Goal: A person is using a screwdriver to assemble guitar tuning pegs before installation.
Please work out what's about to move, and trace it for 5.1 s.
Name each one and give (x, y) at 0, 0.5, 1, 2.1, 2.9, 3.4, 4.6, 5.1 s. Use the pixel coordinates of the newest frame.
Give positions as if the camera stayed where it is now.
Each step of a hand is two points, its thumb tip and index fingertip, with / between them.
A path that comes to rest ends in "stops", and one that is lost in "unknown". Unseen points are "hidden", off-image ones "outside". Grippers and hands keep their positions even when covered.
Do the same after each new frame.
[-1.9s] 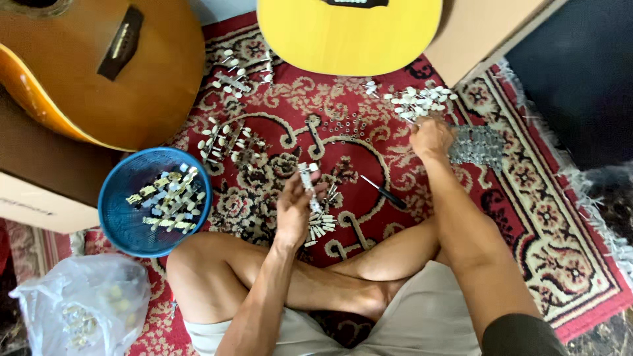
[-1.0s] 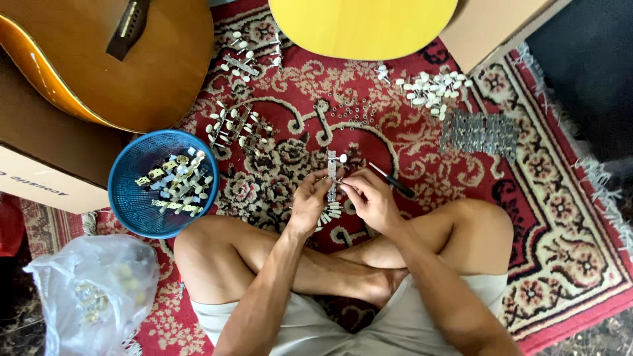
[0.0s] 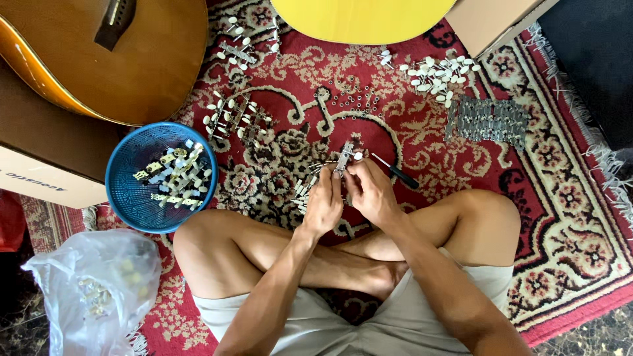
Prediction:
metal tuner mounting plate: (341, 166) (344, 167) (346, 166) (345, 169) (319, 161) (301, 155) (316, 163) (327, 163)
left hand: (337, 178)/(342, 174) (343, 180)/(348, 179) (341, 177)/(347, 182) (339, 179)/(345, 188) (314, 169)/(321, 164) (300, 160)/(304, 160) (315, 167)/(323, 164) (327, 169)/(326, 163)
right hand: (346, 173)/(350, 173) (347, 180)/(352, 186) (345, 176)/(351, 178) (350, 179)/(355, 184) (391, 155)/(388, 150) (357, 177)/(360, 170) (354, 173)/(353, 165) (357, 166)/(358, 162)

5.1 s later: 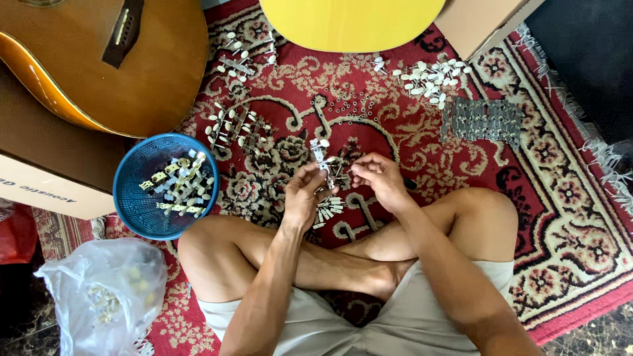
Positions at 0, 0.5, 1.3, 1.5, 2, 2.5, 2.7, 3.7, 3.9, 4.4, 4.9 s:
metal tuner mounting plate: (322, 165) (339, 171) (335, 172) (333, 172) (321, 167) (316, 165) (318, 164) (332, 165) (333, 165) stops
metal string post: (348, 171) (347, 171) (344, 171) (342, 171) (330, 165) (325, 162) (327, 161) hidden hidden hidden hidden
left hand: (323, 171)/(322, 166) (343, 182)/(339, 173) (340, 179)/(338, 177) (339, 179)/(336, 179) (325, 172)/(321, 167) (319, 172)/(316, 164) (322, 171)/(319, 162) (336, 178)/(332, 168) stops
right hand: (353, 168)/(354, 164) (348, 175)/(345, 171) (342, 173)/(336, 173) (339, 178)/(337, 170) (349, 130)/(351, 125) (347, 145)/(349, 140) (364, 172)/(364, 167) (337, 176)/(338, 170) (336, 174)/(339, 167) (338, 173)/(339, 170) (340, 173)/(344, 171)

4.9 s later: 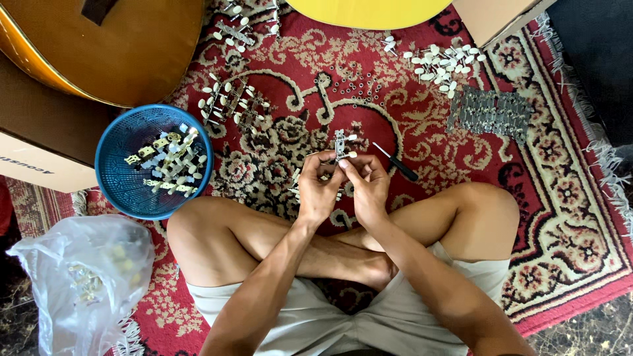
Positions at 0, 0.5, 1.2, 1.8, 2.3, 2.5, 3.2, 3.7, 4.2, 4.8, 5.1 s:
right hand: (342, 161)/(347, 159) (344, 163)/(345, 166) (343, 163)/(345, 166) (341, 164)/(345, 167) (343, 166)/(346, 169) (343, 165)/(345, 165) (343, 164)/(343, 168) (353, 161)/(356, 155) (353, 163)/(354, 145) (356, 158)/(351, 153) (357, 157)/(352, 158)

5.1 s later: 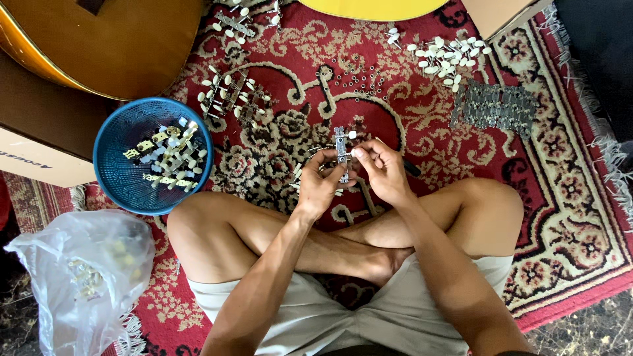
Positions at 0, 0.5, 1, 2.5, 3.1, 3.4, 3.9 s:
metal tuner mounting plate: (341, 154) (342, 154) (346, 153) (352, 156) (352, 154) (350, 155) (327, 151)
white-button tuning peg: (352, 153) (353, 154) (357, 156) (361, 161) (362, 160) (360, 160) (337, 148)
left hand: (345, 166)/(343, 156) (348, 168)/(346, 158) (347, 169)/(343, 159) (354, 172)/(352, 161) (356, 172)/(354, 159) (356, 172)/(354, 160) (331, 160)/(329, 153)
right hand: (360, 151)/(355, 152) (349, 170)/(350, 150) (348, 161)/(350, 154) (362, 156)/(367, 168) (351, 165)/(353, 159) (350, 166)/(351, 160) (369, 154)/(370, 149)

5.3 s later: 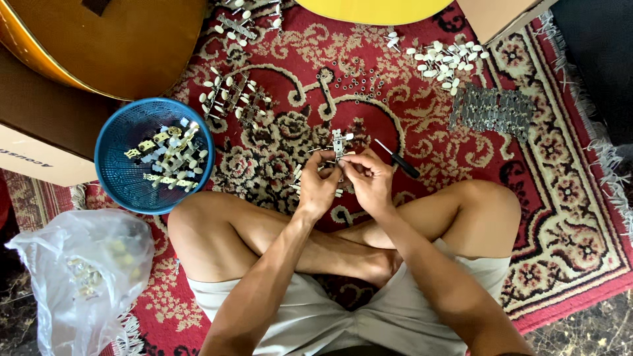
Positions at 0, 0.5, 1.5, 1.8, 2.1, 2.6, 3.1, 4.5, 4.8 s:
metal tuner mounting plate: (339, 152) (343, 152) (345, 158) (345, 160) (345, 160) (333, 153) (326, 147) stops
black-handled screwdriver: (399, 159) (399, 159) (399, 159) (399, 159) (399, 159) (390, 149) (316, 189) (309, 182) (315, 180)
white-button tuning peg: (349, 153) (352, 154) (355, 158) (355, 158) (356, 158) (343, 151) (338, 145) stops
left hand: (343, 166)/(338, 159) (350, 166)/(344, 158) (355, 167)/(348, 160) (356, 165)/(348, 159) (352, 169)/(345, 159) (341, 162)/(334, 154) (332, 161)/(325, 152) (331, 162)/(325, 153) (326, 160)/(320, 151)
right hand: (339, 164)/(340, 158) (344, 161)/(350, 159) (346, 164)/(348, 164) (347, 162)/(349, 164) (369, 145)/(359, 161) (394, 158)/(396, 148) (361, 182)/(354, 172) (353, 185)/(349, 175) (354, 184)/(352, 172)

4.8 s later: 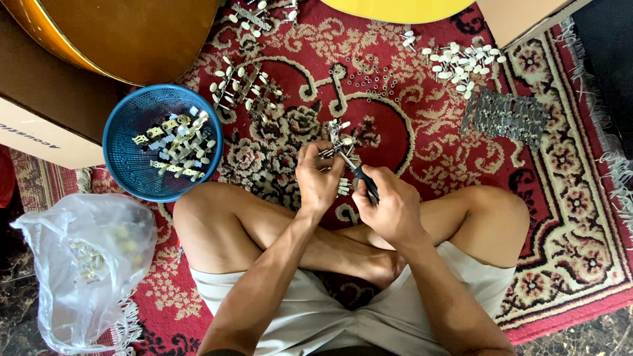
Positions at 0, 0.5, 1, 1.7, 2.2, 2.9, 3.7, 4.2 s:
black-handled screwdriver: (361, 176) (366, 173) (368, 172) (369, 173) (373, 173) stops
left hand: (335, 157)/(330, 148) (336, 158)/(334, 148) (338, 158)/(338, 149) (338, 159)/(339, 150) (340, 161)/(341, 151) (341, 163)/(336, 144) (341, 163)/(333, 148) (340, 162)/(342, 150)
right hand: (363, 183)/(362, 170) (366, 179)/(372, 174) (363, 177)/(370, 172) (366, 180)/(373, 170) (368, 177)/(373, 174) (369, 180)/(376, 172) stops

